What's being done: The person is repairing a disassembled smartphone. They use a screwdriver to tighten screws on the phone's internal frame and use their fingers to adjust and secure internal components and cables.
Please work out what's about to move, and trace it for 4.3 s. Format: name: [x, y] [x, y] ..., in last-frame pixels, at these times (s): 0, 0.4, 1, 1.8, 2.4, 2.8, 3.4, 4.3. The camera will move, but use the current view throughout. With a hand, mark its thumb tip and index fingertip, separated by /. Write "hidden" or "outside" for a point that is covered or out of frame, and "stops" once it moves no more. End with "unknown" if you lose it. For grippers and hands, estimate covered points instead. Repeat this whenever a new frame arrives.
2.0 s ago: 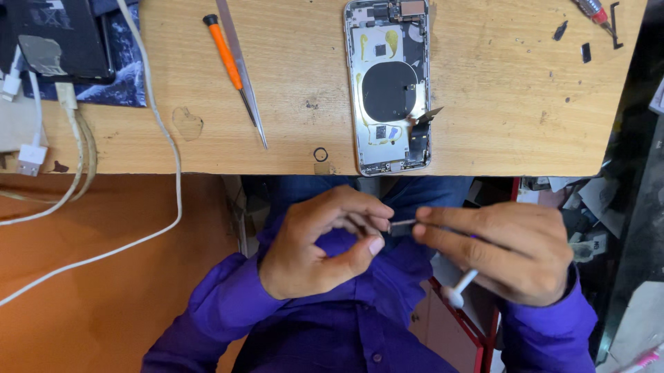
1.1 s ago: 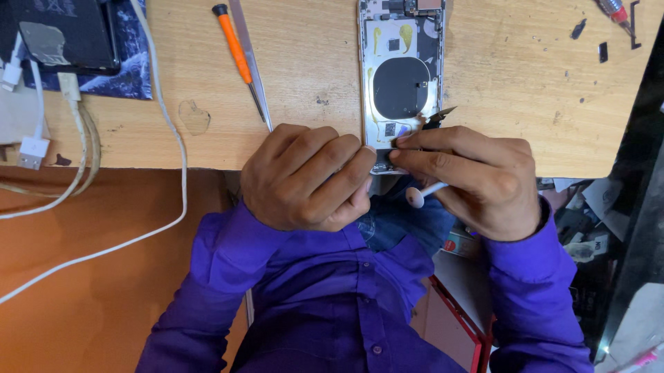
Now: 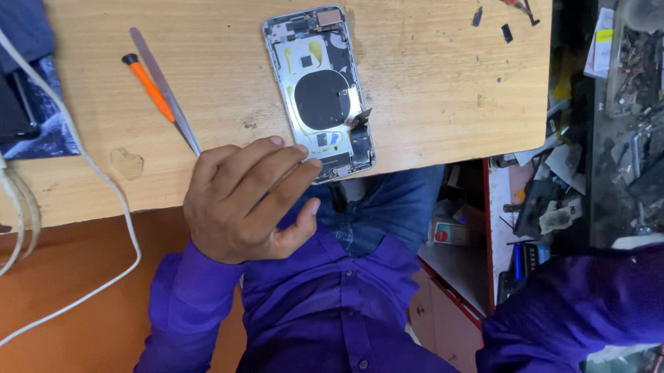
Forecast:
silver precision screwdriver: [419, 211] [438, 218] [399, 211] [384, 207] [392, 202] [385, 205] [387, 205] [392, 205]
left hand: [313, 194]/[314, 166] [323, 201]/[327, 167] [321, 201]/[320, 168] [318, 198]/[317, 164] [323, 199]/[320, 168] [316, 196]/[319, 169] [317, 190]/[319, 167] [313, 175]/[319, 165]
right hand: [604, 189]/[598, 185] [418, 172]/[404, 159] [377, 167]/[357, 157] [370, 169]/[347, 155] [367, 166]/[350, 156] [377, 155]/[348, 155] [381, 157]/[351, 157] [383, 161]/[359, 155]

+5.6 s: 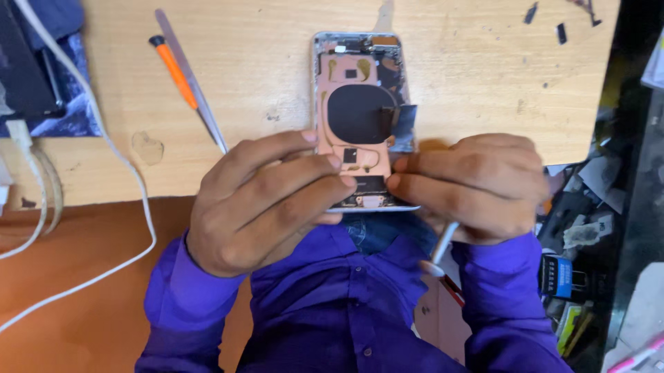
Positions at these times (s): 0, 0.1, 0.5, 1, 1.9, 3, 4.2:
open smartphone housing: [361, 120] [360, 120] [356, 129] [357, 125] [373, 126] [371, 126] [380, 119]
silver precision screwdriver: [446, 238] [432, 241] [483, 239] [633, 197] [642, 56] outside outside
black rectangular vibration motor: [367, 184] [362, 188] [383, 189] [404, 167] [411, 156] stops
small dark phone bracket: [530, 13] [530, 13] [530, 13] [530, 13] [530, 13] [530, 13] [547, 12]
left hand: [337, 201]/[342, 181] [342, 205]/[347, 184] [364, 214]/[380, 197] [394, 207]/[399, 178] [343, 175]/[321, 141] [314, 124]/[303, 106] [331, 118]/[316, 91]
right hand: [390, 196]/[389, 183] [396, 194]/[390, 187] [458, 229]/[466, 203] [595, 196]/[621, 164] [625, 78]/[649, 62] [589, 182]/outside [586, 28]/[587, 8]

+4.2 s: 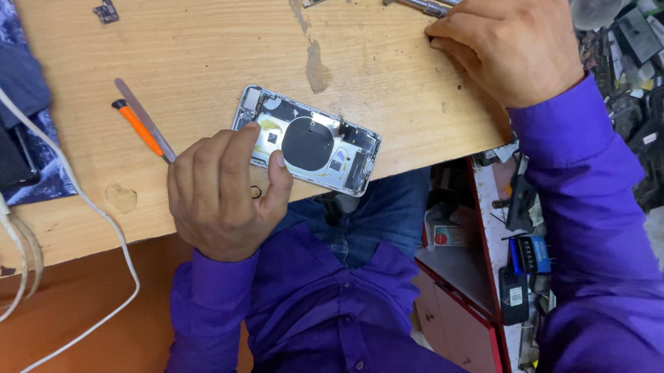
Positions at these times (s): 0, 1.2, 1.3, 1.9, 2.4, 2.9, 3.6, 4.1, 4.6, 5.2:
open smartphone housing: [306, 142] [298, 134] [296, 134] [295, 132] [291, 135] [293, 134] [294, 136] [298, 135] [295, 132] [288, 132]
black rectangular vibration motor: [356, 171] [356, 171] [356, 171] [356, 171] [345, 161] [348, 161] [348, 166] [348, 161] [346, 159] [342, 159]
small dark phone bracket: [431, 39] [349, 180] [350, 178] [352, 183] [355, 177] [357, 179] hidden hidden hidden hidden
left hand: [270, 149]/[250, 129] [277, 150]/[259, 131] [277, 151]/[258, 133] [291, 175]/[291, 162] [332, 199]/[344, 180] [339, 201]/[349, 183] [329, 193]/[334, 167] [326, 190]/[331, 166] [322, 184]/[327, 168] [326, 187]/[340, 176]
right hand: [454, 47]/[449, 34] [359, 178]/[354, 172] [359, 179]/[354, 173] [368, 187]/[361, 186] [362, 176]/[366, 167] [358, 175]/[367, 170] [356, 185]/[353, 178] [357, 184]/[356, 180] [356, 179]/[365, 169] [357, 182]/[362, 178]

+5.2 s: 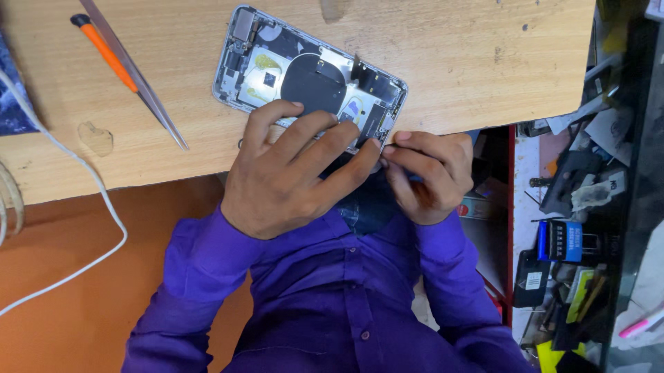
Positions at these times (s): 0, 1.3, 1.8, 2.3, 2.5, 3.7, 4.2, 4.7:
black rectangular vibration motor: [372, 125] [370, 111] stops
left hand: [348, 159]/[367, 147] [185, 118]/[187, 88] [170, 117]/[174, 86] [166, 127]/[167, 100] [166, 127]/[165, 101] [167, 129]/[160, 102] [189, 139]/[190, 132] [273, 150]/[272, 150]
right hand: [386, 152]/[393, 150] [401, 117]/[437, 43] outside outside outside unknown

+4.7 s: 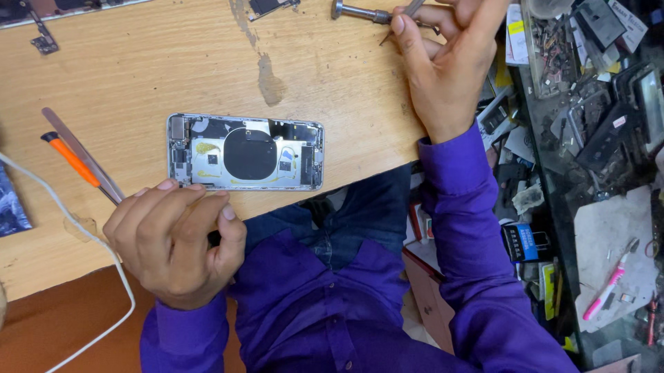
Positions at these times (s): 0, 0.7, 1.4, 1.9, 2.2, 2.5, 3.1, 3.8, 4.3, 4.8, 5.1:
open smartphone housing: [246, 152] [246, 152] [246, 152] [246, 152] [246, 152] [235, 148] [236, 147] [232, 148] [241, 158] [242, 164] [241, 164]
silver precision screwdriver: [411, 9] [426, 142] [410, 170] [399, 186] [395, 167] [354, 168] [342, 170] [322, 194] [337, 196] [336, 200] [329, 195]
left hand: [222, 202]/[221, 201] [353, 188]/[329, 170] [332, 191]/[316, 181] [326, 189]/[311, 179] [321, 205]/[286, 169] [306, 201]/[287, 170] [289, 190]/[294, 180] [292, 193]/[295, 174] [304, 207]/[304, 183] stops
right hand: [404, 22]/outside [388, 161]/[513, 134] [371, 181]/[401, 156] [364, 187]/[402, 169] [359, 174]/[439, 164] [335, 176]/[412, 161] [331, 179]/[389, 162] [312, 191]/[323, 188] [313, 201]/[337, 187] [308, 213]/[324, 196] [312, 207]/[330, 197]

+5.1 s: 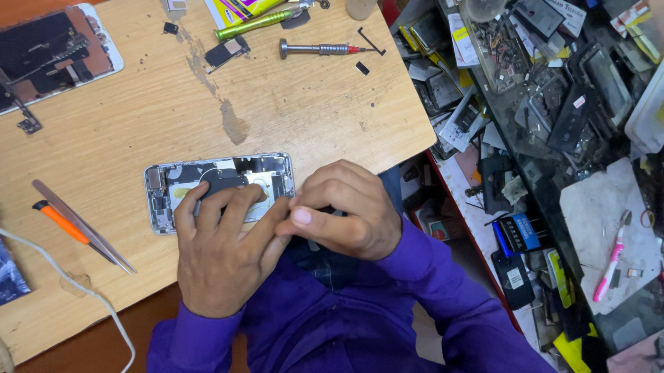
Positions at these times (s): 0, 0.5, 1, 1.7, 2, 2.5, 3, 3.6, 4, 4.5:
open smartphone housing: [220, 194] [216, 184] [212, 182] [207, 177] stops
silver precision screwdriver: [296, 212] [290, 201] [298, 189] [324, 203] [337, 209] [339, 195] [354, 193] [371, 173] [363, 189] [339, 195]
left hand: [289, 226]/[286, 202] [289, 217]/[282, 193] [288, 219]/[271, 186] [285, 216]/[263, 187] [285, 214]/[263, 185] [283, 214]/[261, 187] [273, 204]/[272, 185] [270, 203]/[274, 184] [274, 203]/[271, 188] [273, 204]/[270, 189]
right hand: [286, 225]/[291, 214] [276, 209]/[282, 195] [300, 198]/[290, 172] [321, 201]/[341, 198] [322, 206]/[326, 188] [320, 199]/[389, 189] [334, 201]/[411, 191] [347, 178]/[430, 162] [341, 193]/[425, 185] [322, 200]/[385, 191]

